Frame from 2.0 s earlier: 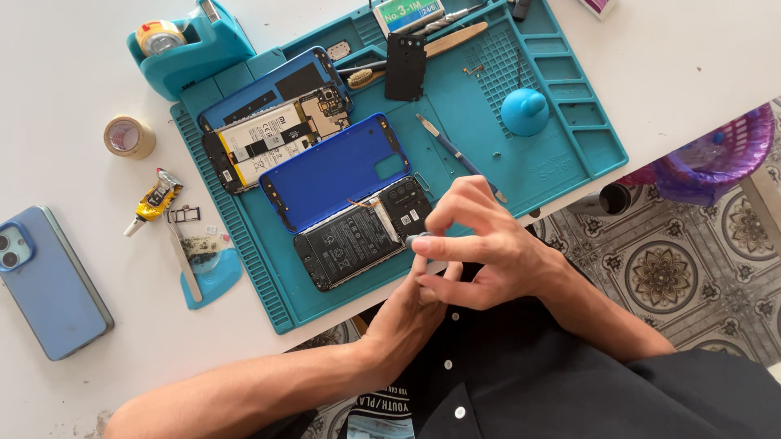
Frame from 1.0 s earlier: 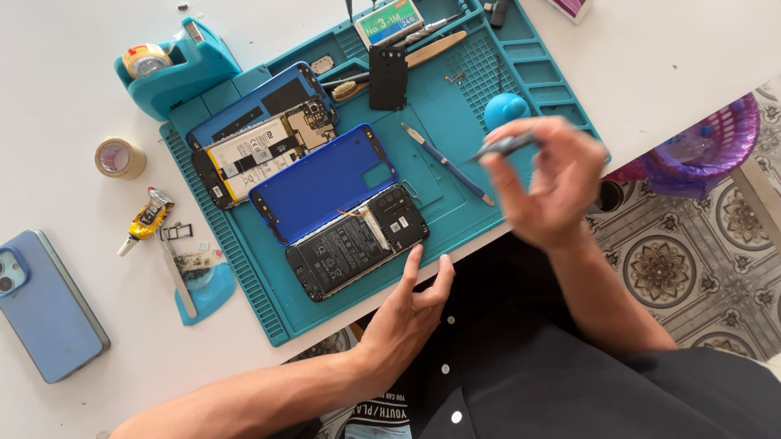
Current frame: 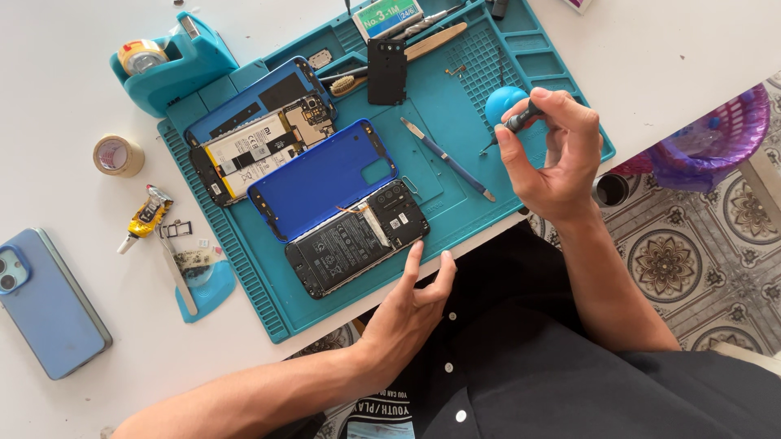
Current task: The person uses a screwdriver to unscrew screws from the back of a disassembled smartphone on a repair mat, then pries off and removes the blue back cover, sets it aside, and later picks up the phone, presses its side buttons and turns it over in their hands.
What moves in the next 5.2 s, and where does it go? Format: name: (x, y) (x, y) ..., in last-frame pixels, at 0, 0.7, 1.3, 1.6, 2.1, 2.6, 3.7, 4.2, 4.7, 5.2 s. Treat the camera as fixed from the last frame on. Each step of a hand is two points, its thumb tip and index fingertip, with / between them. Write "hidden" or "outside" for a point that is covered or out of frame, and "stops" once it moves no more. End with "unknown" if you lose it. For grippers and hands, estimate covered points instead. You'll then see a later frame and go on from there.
grey precision screwdriver: (516, 123) (494, 157) (449, 178) (446, 178) (444, 179) stops
left hand: (408, 314)/(433, 279) (446, 307)/(442, 262) (431, 308)/(448, 275) (428, 310)/(448, 275) stops
right hand: (501, 129)/(538, 96) (478, 170)/(530, 117) (426, 195)/(459, 138) (422, 196)/(454, 141) (422, 196)/(451, 142) (423, 206)/(450, 157) (427, 195)/(457, 143) (424, 192)/(453, 139) (423, 195)/(453, 145) (424, 199)/(454, 150)

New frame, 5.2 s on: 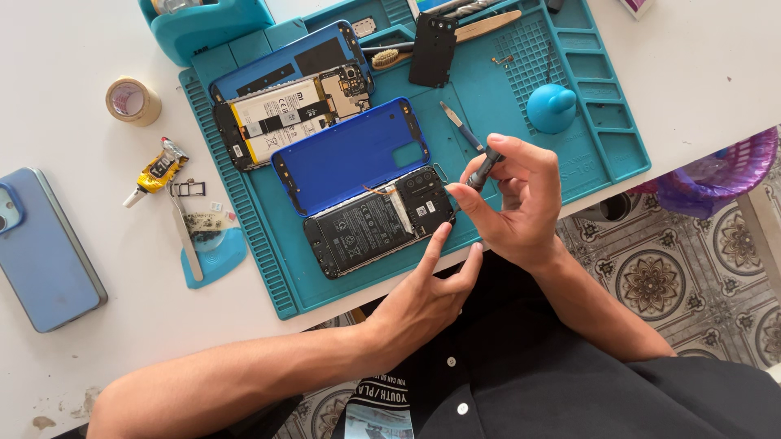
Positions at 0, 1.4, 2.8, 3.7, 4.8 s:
grey precision screwdriver: (480, 177) (484, 188) (482, 185) (481, 186) (474, 219)
right hand: (454, 189)/(496, 142) (462, 200)/(505, 164) (459, 197)/(500, 162) (458, 201)/(498, 163) (478, 262)/(486, 216)

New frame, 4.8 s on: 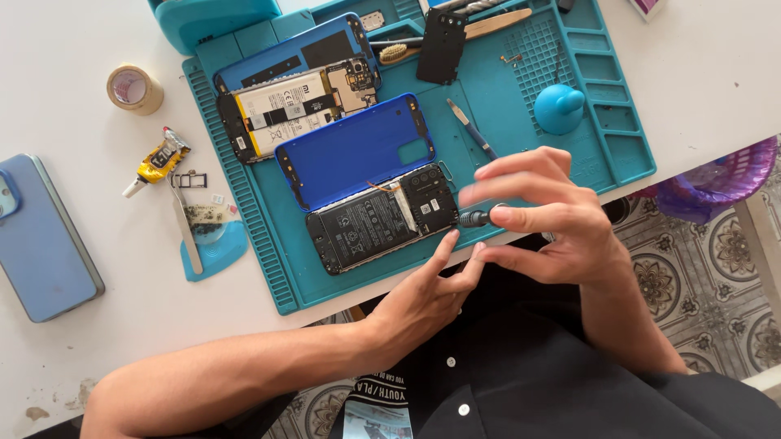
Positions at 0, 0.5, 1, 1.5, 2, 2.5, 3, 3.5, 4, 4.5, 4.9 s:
grey precision screwdriver: (480, 218) (481, 218) (483, 213) (615, 122) (572, 124) (569, 136) (495, 159) (494, 156) (508, 146) stops
right hand: (482, 262)/(492, 215) (483, 256)/(494, 214) (479, 231)/(494, 202) (595, 133)/(667, 105) (562, 128)/(615, 98) (560, 139)/(627, 111) (498, 157)/(549, 131) (498, 153)/(548, 131) (511, 139)/(560, 124) (506, 141)/(555, 127) (505, 141)/(554, 127)

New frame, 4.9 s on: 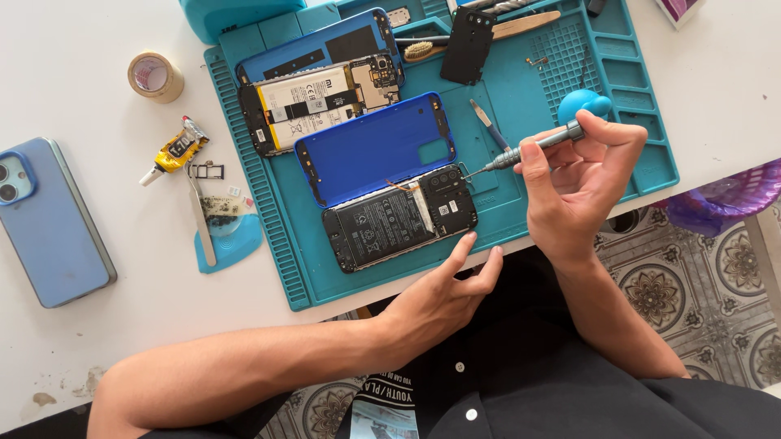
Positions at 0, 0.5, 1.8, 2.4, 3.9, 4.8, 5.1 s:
grey precision screwdriver: (527, 151) (525, 155) (523, 162) (522, 165) (523, 165) (520, 167) (518, 174)
left hand: (450, 303)/(474, 270) (449, 306)/(474, 274) (471, 231)/(455, 182) (475, 239)/(461, 200) (470, 234)/(453, 189) stops
right hand: (527, 144)/(579, 133) (525, 153)/(578, 140) (517, 167)/(576, 139) (514, 171)/(578, 142) (516, 173)/(582, 146) (515, 174)/(577, 151) (513, 184)/(577, 157)

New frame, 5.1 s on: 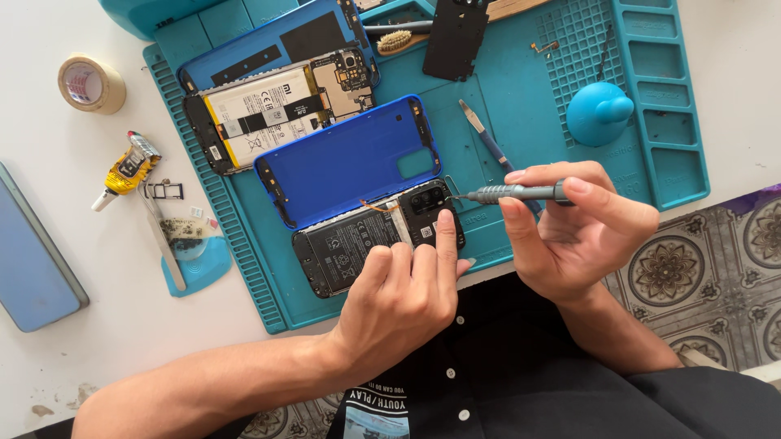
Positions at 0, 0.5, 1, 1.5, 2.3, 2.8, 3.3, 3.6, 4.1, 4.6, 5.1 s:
grey precision screwdriver: (512, 194) (529, 173) (519, 171) (532, 172) (517, 170) (520, 170) (520, 170) (519, 180) (469, 204) stops
right hand: (507, 202)/(583, 181) (534, 175)/(598, 141) (533, 178)/(590, 136) (558, 171)/(580, 140) (550, 159)/(572, 115) (551, 158)/(577, 112) (551, 159)/(576, 111) (539, 179)/(579, 143) (473, 215)/(476, 199) (458, 280)/(489, 227) (443, 277)/(474, 217)

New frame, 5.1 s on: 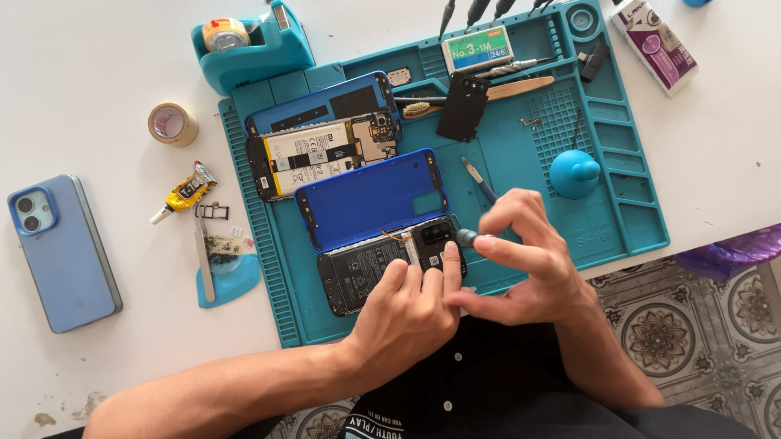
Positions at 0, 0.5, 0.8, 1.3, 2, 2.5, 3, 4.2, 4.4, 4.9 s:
grey precision screwdriver: (470, 238) (484, 225) (488, 222) (478, 235) (461, 241) (469, 233) (601, 184) (529, 207) stops
left hand: (456, 286)/(447, 241) (462, 286)/(450, 243) (462, 286)/(448, 243) (463, 286)/(449, 242) (458, 289)/(428, 289) (460, 287)/(446, 242) (461, 287)/(445, 243) (465, 262)/(454, 226) (462, 255)/(451, 230) (458, 252)/(443, 244)
right hand: (447, 301)/(477, 240) (688, 311)/(503, 219) (680, 304)/(508, 208) (469, 248)/(495, 227) (453, 266)/(456, 255) (460, 248)/(476, 229) (584, 193)/(652, 164) (519, 219)/(572, 171) (513, 220)/(564, 173) (520, 217)/(571, 174)

